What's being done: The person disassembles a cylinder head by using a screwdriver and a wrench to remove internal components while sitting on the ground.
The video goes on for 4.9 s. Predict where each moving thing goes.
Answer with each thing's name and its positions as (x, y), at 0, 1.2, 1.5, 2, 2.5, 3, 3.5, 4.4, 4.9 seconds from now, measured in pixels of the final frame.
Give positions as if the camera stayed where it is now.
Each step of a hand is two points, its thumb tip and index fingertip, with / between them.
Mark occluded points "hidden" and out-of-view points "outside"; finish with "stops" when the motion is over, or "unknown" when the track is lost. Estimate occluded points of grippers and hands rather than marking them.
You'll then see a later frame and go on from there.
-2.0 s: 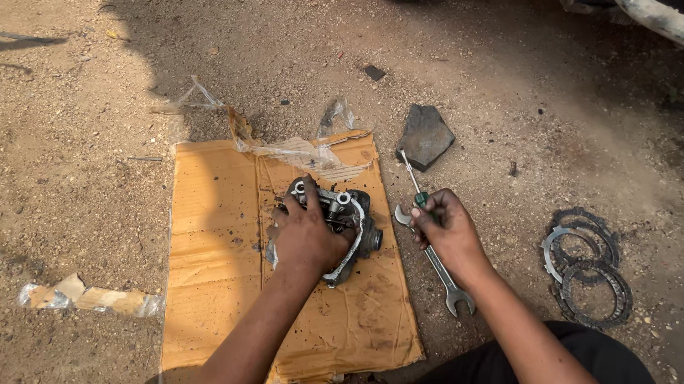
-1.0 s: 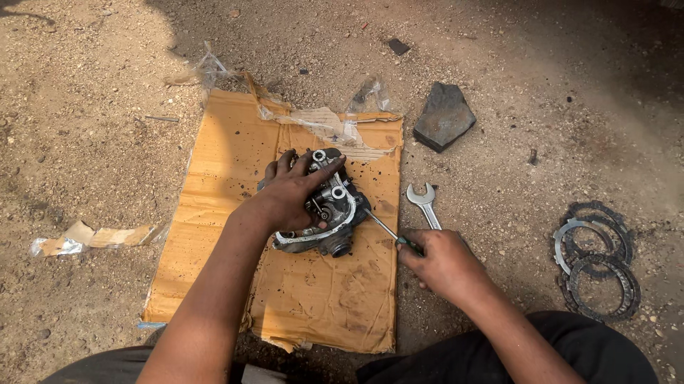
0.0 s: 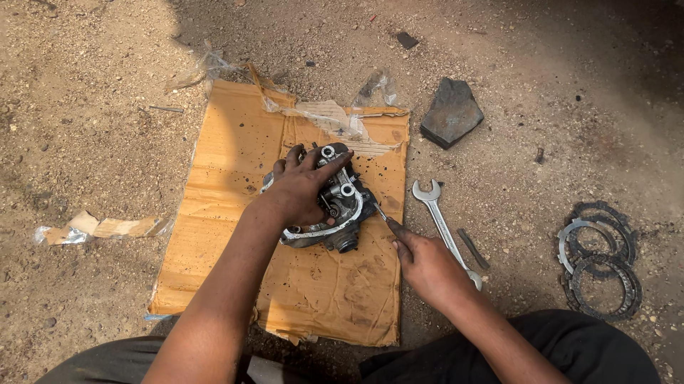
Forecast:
green-handled screwdriver: (393, 226) (395, 228) (395, 226) (391, 218) (395, 243) (398, 184) (410, 172) (364, 222) (367, 217)
metal cylinder head: (323, 201) (322, 201) (322, 201) (323, 201) (325, 200) (322, 202) (323, 198) (310, 193) (313, 183)
flattened cardboard sheet: (289, 213) (289, 213) (289, 213) (289, 213) (289, 213) (289, 213) (295, 209) (291, 190) (292, 181)
left hand: (328, 229)/(351, 155) (325, 229)/(348, 157) (326, 228)/(348, 156) (326, 232)/(348, 157) (328, 232)/(349, 155) (330, 231)/(338, 138) (342, 221)/(355, 148) (282, 208)/(307, 130) (302, 196)/(315, 125)
right hand: (395, 246)/(393, 232) (400, 248)/(401, 240) (398, 245)/(395, 229) (392, 240)/(394, 230) (390, 252)/(394, 237) (408, 196)/(407, 186) (406, 176)/(427, 188) (375, 226)/(382, 236) (375, 221)/(387, 234)

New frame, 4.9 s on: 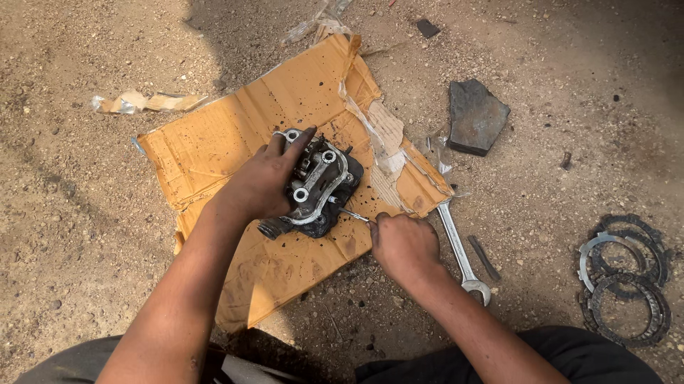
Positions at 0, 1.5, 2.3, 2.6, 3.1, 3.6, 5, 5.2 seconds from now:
green-handled screwdriver: (368, 221) (375, 232) (373, 231) (354, 221) (367, 222) (380, 221) (361, 232) (342, 228)
left hand: (298, 198)/(313, 123) (360, 253)/(342, 232) (367, 254)/(349, 220) (379, 250)/(367, 216) (381, 247)/(377, 226) (285, 177)/(253, 151) (299, 173)/(254, 150) (302, 175)/(256, 151)
right hand: (375, 226)/(388, 239) (378, 246)/(381, 232) (380, 248)/(380, 230) (367, 233)/(369, 220) (386, 235)/(392, 220) (389, 237)/(385, 219) (367, 251)/(362, 233) (351, 245)/(344, 225)

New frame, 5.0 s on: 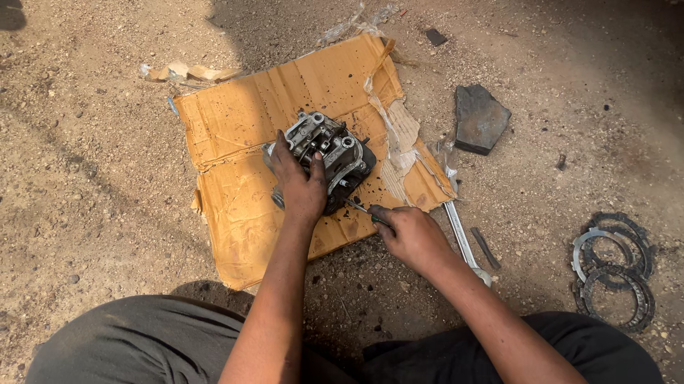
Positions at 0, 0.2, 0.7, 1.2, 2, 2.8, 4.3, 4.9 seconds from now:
green-handled screwdriver: (373, 214) (355, 209) (375, 217) (375, 211) (364, 216) (358, 209) (336, 234) (363, 216)
left hand: (318, 156)/(278, 133) (321, 158)/(280, 133) (318, 155)/(276, 134) (320, 158)/(276, 136) (319, 159)/(275, 135) (324, 157)/(278, 129) (314, 144)/(299, 142) (310, 144)/(289, 146)
right hand: (378, 231)/(374, 216) (363, 225)/(357, 208) (384, 230)/(377, 226) (384, 223)/(376, 212) (374, 232)/(364, 216) (365, 226)/(359, 207) (332, 235)/(349, 219) (363, 221)/(367, 213)

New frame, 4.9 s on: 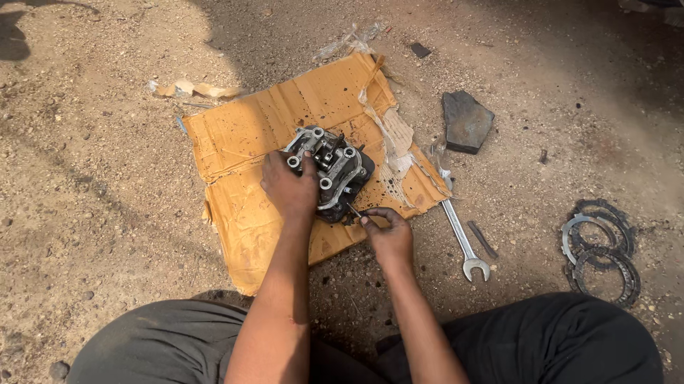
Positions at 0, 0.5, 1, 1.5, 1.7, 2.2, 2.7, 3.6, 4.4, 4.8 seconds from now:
green-handled screwdriver: (362, 218) (360, 219) (367, 229) (351, 224) (354, 220) (361, 219) (371, 210) (379, 200) (366, 182) (385, 188)
left hand: (309, 152)/(289, 156) (345, 169)/(294, 127) (341, 163)/(292, 132) (342, 161)/(294, 131) (341, 160)/(295, 134) (344, 159)/(297, 133) (341, 160)/(293, 129) (343, 158)/(298, 133) (346, 161)/(298, 128) (343, 159)/(297, 135)
right hand: (363, 222)/(366, 214) (358, 221)/(366, 202) (365, 241)/(368, 221) (351, 242)/(351, 222) (348, 237)/(356, 217) (358, 228)/(358, 216) (370, 220)/(374, 208) (376, 215)/(381, 199) (371, 194)/(361, 181) (390, 197)/(385, 186)

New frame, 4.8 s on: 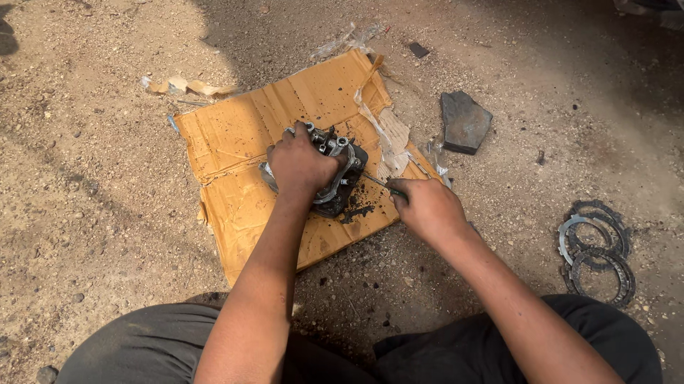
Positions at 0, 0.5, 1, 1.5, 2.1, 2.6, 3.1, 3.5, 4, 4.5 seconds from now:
green-handled screwdriver: (389, 189) (377, 189) (380, 188) (378, 187) (375, 189) (390, 193) (384, 194) (373, 191) (381, 197) (375, 197)
right hand: (394, 198)/(388, 187) (388, 204)/(377, 189) (385, 201)/(378, 187) (385, 202)/(379, 190) (382, 202)/(379, 195) (399, 208)/(395, 200) (393, 208)/(389, 198) (382, 206)/(373, 189) (415, 203)/(384, 191) (403, 209)/(380, 196)

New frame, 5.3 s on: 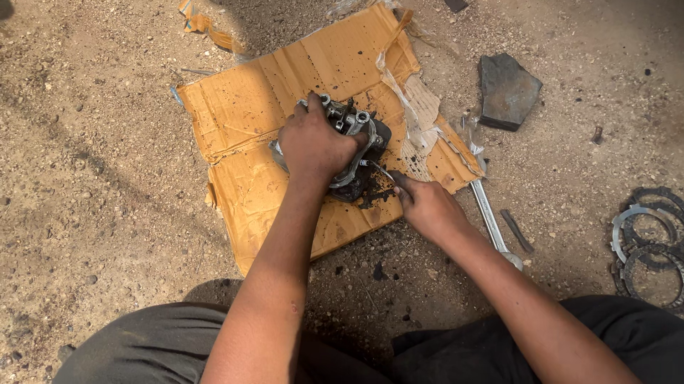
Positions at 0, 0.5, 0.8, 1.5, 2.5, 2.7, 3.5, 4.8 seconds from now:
green-handled screwdriver: (394, 179) (400, 173) (402, 172) (383, 183) (383, 194) (379, 194) (391, 195) (393, 190)
right hand: (400, 194)/(394, 182) (404, 179)/(410, 191) (405, 177)/(412, 198) (386, 185)/(396, 207) (382, 196)/(396, 223) (381, 198)/(400, 227) (392, 200)/(404, 221) (393, 200)/(408, 205)

